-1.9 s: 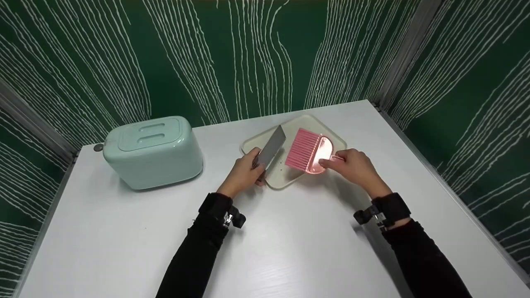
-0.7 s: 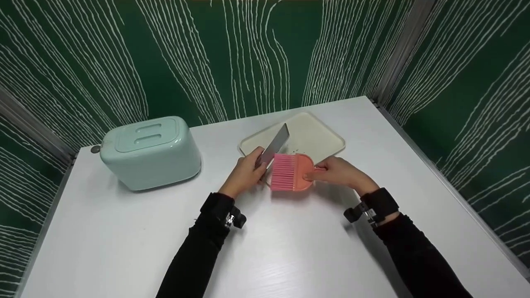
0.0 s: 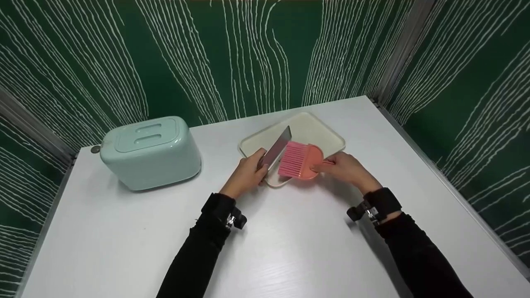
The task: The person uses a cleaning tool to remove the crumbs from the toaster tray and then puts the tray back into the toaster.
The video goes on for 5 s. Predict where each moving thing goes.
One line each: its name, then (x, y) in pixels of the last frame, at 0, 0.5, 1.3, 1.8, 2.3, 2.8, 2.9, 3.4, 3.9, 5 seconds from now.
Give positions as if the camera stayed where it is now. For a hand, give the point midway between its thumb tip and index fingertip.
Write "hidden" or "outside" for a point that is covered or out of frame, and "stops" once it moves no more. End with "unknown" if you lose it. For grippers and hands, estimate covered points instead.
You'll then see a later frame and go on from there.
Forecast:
metal toaster crumb tray: (276, 148) (275, 149) (279, 150) (277, 149) (279, 148) (277, 146) (275, 147) (266, 157) (265, 158) (275, 152)
pink hand brush: (306, 161) (311, 159) (309, 160) (309, 158) (306, 164) (312, 160) (313, 157) (298, 149) (296, 147) (320, 134)
right hand: (326, 167) (335, 167) (333, 169) (334, 167) (330, 171) (339, 169) (339, 166) (326, 161) (321, 159) (343, 148)

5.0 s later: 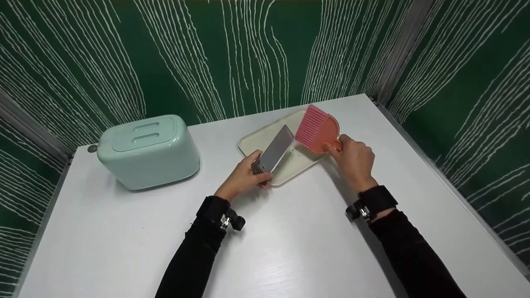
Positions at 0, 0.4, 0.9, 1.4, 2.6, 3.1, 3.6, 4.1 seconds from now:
pink hand brush: (320, 132) (320, 130) (315, 138) (311, 146) (298, 164) (303, 157) (309, 153) (299, 148)
right hand: (342, 147) (342, 146) (335, 151) (333, 157) (321, 170) (328, 166) (331, 163) (327, 160)

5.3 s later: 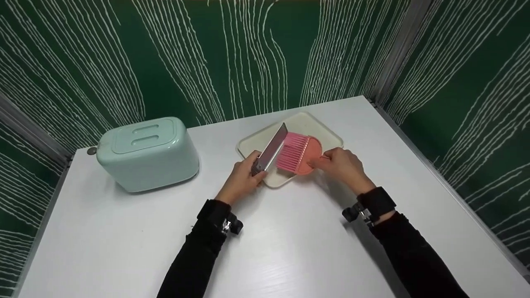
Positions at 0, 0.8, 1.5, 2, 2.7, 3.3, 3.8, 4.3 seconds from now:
metal toaster crumb tray: (271, 148) (275, 149) (273, 145) (264, 142) (254, 140) (249, 139) stops
pink hand brush: (303, 155) (307, 155) (325, 138) (341, 131) (367, 137) (365, 140) stops
left hand: (277, 164) (279, 165) (278, 163) (274, 160) (268, 155) (263, 153) (257, 145) (252, 144)
right hand: (328, 164) (335, 164) (346, 152) (363, 143) (385, 151) (381, 155) (379, 158) (379, 152)

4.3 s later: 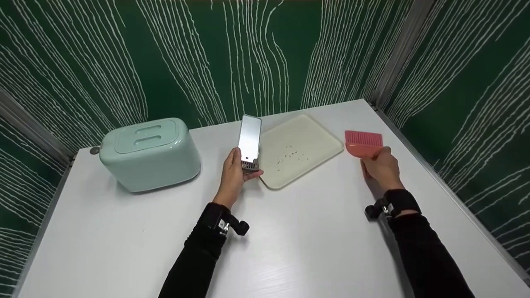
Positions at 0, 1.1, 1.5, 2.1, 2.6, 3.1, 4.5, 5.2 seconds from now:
metal toaster crumb tray: (249, 142) (254, 143) (252, 142) (250, 141) (247, 143) (243, 146) (223, 156) (217, 154)
left hand: (253, 145) (262, 150) (263, 151) (263, 153) (254, 152) (236, 141) (186, 139) (185, 138)
right hand: (379, 155) (280, 161) (273, 159) (272, 158) (271, 155) (267, 152) (251, 150) (242, 148)

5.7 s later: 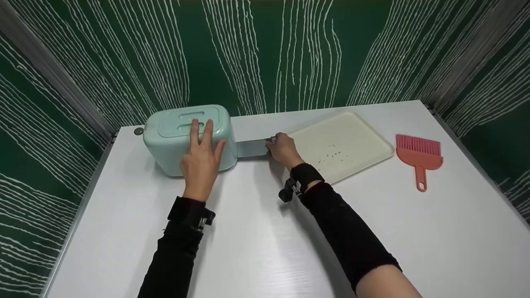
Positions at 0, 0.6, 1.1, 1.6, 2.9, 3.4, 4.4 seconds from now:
metal toaster crumb tray: (252, 148) (246, 149) (246, 149) (243, 150) (239, 149) (237, 148) hidden
right hand: (281, 140) (276, 144) (272, 146) (262, 150) (253, 150) (249, 152) (246, 155)

